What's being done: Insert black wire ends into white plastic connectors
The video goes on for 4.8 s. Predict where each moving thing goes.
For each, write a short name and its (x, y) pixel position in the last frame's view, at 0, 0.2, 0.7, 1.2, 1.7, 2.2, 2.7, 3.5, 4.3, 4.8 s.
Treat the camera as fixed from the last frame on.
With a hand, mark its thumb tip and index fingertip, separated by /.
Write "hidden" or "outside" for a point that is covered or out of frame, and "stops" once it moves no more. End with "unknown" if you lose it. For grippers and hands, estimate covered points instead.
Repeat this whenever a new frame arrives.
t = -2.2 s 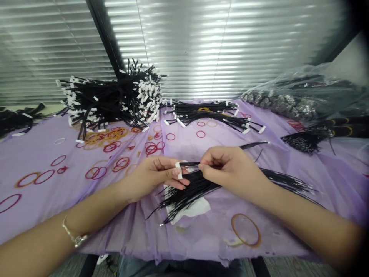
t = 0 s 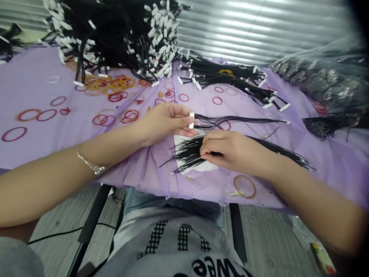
white connector with attached black wires: (192, 120) (191, 121) (191, 122) (191, 121) (194, 126) (196, 129) (197, 131) (198, 135) stops
single black wire: hidden hidden hidden (200, 142) (214, 130) (213, 132) (211, 134) (212, 139) (210, 138) (206, 137)
left hand: (196, 122)/(196, 123) (195, 123)/(196, 123) (193, 124)/(196, 123) (196, 125)/(195, 122) (201, 128)/(202, 128) (203, 130)/(206, 128) (203, 134)/(205, 132) (203, 138)/(206, 136) (206, 139)/(203, 136) (204, 138)/(201, 137)
right hand: (204, 156)/(203, 161) (202, 159)/(201, 163) (201, 156)/(202, 159) (206, 145)/(200, 146) (217, 134)/(217, 139) (219, 137)/(219, 142) (217, 138)/(216, 144) (219, 143)/(217, 148) (218, 142)/(215, 148) (212, 141)/(210, 146)

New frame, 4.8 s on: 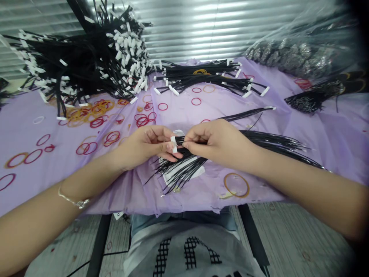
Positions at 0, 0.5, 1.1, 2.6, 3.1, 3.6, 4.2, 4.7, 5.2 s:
white connector with attached black wires: (174, 144) (175, 145) (173, 145) (168, 133) stops
single black wire: hidden hidden hidden hidden hidden hidden (178, 151) (174, 149) (187, 137)
left hand: (179, 147)/(178, 145) (183, 148)/(178, 146) (180, 149)/(181, 144) (170, 134)/(171, 133) (171, 134)/(170, 133) (170, 134)/(170, 132) (170, 133)/(169, 131) (170, 132)/(171, 130) (172, 134)/(173, 132)
right hand: (189, 147)/(189, 153) (190, 145)/(192, 153) (185, 146)/(187, 154) (183, 167)/(186, 168) (180, 160)/(180, 158) (181, 159)/(181, 161) (181, 152)/(179, 153) (179, 151)/(175, 154) (193, 141)/(191, 145)

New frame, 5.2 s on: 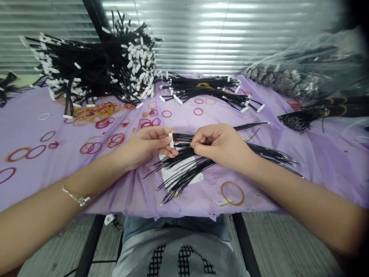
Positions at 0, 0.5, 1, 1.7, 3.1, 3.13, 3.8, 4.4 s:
right hand: (196, 149)/(194, 152) (196, 148)/(194, 151) (195, 149)/(192, 152) (195, 149)/(192, 153) (191, 165)/(192, 169) (190, 164)/(192, 169) (188, 144)/(186, 147) (188, 149)/(180, 127)

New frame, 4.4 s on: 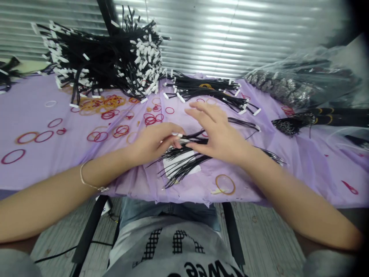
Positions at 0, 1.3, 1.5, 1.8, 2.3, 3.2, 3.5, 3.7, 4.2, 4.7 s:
left hand: (182, 138)/(185, 136) (174, 138)/(182, 134) (174, 138)/(181, 133) (174, 137)/(180, 133) (175, 137)/(180, 134) (175, 138)/(177, 135) (176, 141)/(175, 135) stops
right hand: (189, 142)/(183, 122) (181, 155)/(179, 153) (181, 154)/(179, 153) (181, 158)/(180, 158) (181, 154)/(180, 155) (186, 146)/(188, 151) (190, 142)/(192, 148) (190, 141)/(191, 147) (187, 142)/(188, 147) (186, 141)/(187, 147)

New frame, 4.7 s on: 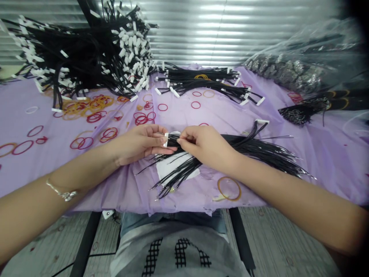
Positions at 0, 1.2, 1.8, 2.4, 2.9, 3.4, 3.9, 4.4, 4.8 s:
single black wire: hidden hidden hidden hidden hidden hidden (228, 152) (237, 141) (235, 140)
right hand: (180, 142)/(182, 148) (179, 141)/(177, 142) (180, 134)/(180, 135) (177, 140)/(178, 141) (175, 143)/(173, 139) (179, 157)/(179, 155) (179, 156)/(177, 159) (189, 143)/(189, 147) (187, 145)/(186, 149)

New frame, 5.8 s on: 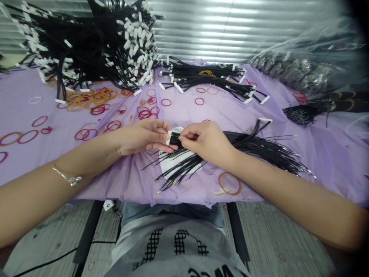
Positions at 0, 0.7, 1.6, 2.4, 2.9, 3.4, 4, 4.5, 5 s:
single black wire: hidden hidden hidden hidden hidden hidden hidden (238, 143) (245, 137)
right hand: (183, 140)/(182, 145) (184, 139)/(184, 141) (184, 139)/(184, 142) (182, 149)/(178, 144) (182, 154)/(181, 155) (182, 153)/(182, 157) (181, 155)/(183, 157) (181, 148)/(180, 153) (196, 142)/(197, 146)

